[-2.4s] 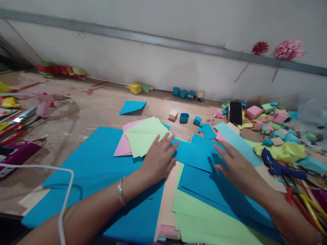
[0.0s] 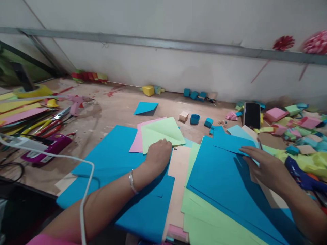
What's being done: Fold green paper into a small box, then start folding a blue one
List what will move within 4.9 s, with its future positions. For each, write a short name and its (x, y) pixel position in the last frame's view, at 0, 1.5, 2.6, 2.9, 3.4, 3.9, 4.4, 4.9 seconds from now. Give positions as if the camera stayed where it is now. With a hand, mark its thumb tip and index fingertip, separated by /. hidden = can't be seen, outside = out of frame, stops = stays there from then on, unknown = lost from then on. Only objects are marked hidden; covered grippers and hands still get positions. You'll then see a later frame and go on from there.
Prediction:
light green paper square: (166, 131) (221, 168) (217, 171) (219, 175) (216, 169) (214, 170) (209, 172) (210, 171)
left hand: (165, 148)/(168, 150) (184, 151)/(190, 150) (191, 164)/(191, 170) (190, 166)/(191, 170) (193, 178)/(191, 182) (195, 178)/(190, 183) stops
right hand: (245, 157)/(240, 151) (249, 165)/(239, 161) (237, 176)/(228, 173) (237, 180)/(231, 180) (236, 175)/(237, 179) (231, 170)/(241, 179) (227, 168)/(238, 177) (226, 167)/(237, 176)

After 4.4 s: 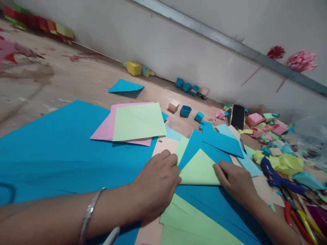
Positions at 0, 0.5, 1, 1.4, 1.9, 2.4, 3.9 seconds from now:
left hand: (181, 177)/(173, 183) (182, 177)/(172, 182) (183, 177)/(173, 182) (183, 176)/(172, 183) (172, 157)/(170, 149) (148, 129)/(142, 133) (183, 169)/(185, 162)

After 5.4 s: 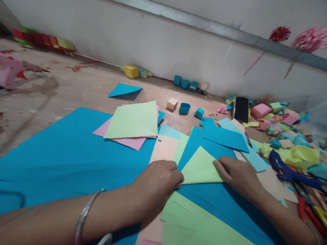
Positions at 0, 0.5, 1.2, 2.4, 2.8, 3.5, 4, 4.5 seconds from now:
light green paper square: (200, 169) (200, 169) (200, 169) (213, 166) (216, 162) (218, 169) (220, 166) (212, 155)
left hand: (179, 181)/(176, 188) (180, 182)/(175, 189) (176, 185)/(176, 189) (207, 178)/(214, 174) (208, 178)/(220, 173) (214, 183)/(215, 175) (209, 146)/(207, 143) (210, 150)/(203, 151)
right hand: (215, 162)/(224, 171) (215, 163)/(225, 172) (218, 161)/(228, 170) (233, 161)/(238, 168) (248, 181)/(232, 169) (249, 182)/(239, 176) (267, 177)/(269, 189) (238, 193)/(236, 202)

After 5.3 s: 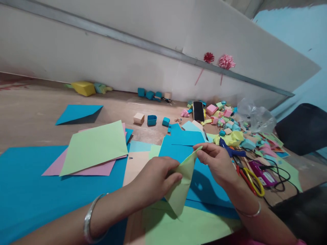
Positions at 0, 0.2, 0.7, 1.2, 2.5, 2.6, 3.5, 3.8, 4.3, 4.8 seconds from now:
light green paper square: (183, 182) (183, 183) (183, 182) (181, 180) (172, 174) (173, 173) (180, 171) (180, 170) (182, 169) (185, 169)
left hand: (180, 174)/(171, 181) (180, 175)/(171, 181) (179, 172)/(171, 181) (178, 169)/(172, 179) (168, 159)/(168, 164) (169, 158)/(168, 164) unknown
right hand: (197, 151)/(194, 149) (197, 151)/(194, 150) (200, 147)/(195, 149) (201, 147)/(197, 148) (197, 172)/(192, 171) (197, 171)/(192, 171) (199, 177)/(192, 172) (199, 179)/(188, 172) (199, 179)/(190, 171) (204, 182)/(195, 176)

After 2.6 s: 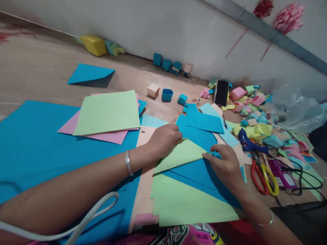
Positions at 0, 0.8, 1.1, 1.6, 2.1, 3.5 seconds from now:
light green paper square: (183, 154) (190, 153) (191, 152) (193, 152) (196, 153) (184, 158)
right hand: (209, 156)/(203, 155) (210, 163)/(203, 156) (209, 165)/(199, 156) (210, 165)/(202, 155) (215, 169)/(206, 161) (200, 172)/(181, 168)

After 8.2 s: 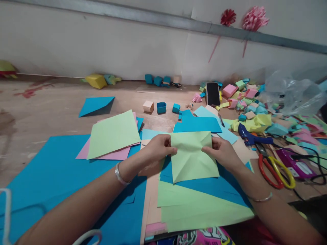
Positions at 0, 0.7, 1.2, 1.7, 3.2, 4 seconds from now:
light green paper square: (193, 157) (193, 169) (192, 173) (194, 175) (194, 167) (194, 168)
left hand: (179, 150)/(175, 147) (169, 152)/(173, 156) (177, 160)/(178, 155) (178, 168)/(177, 172) (185, 178)/(188, 176) (186, 182)/(191, 178)
right hand: (203, 149)/(204, 146) (208, 150)/(203, 151) (207, 152)/(204, 158) (206, 177)/(202, 176) (220, 182)/(209, 171) (221, 184)/(210, 174)

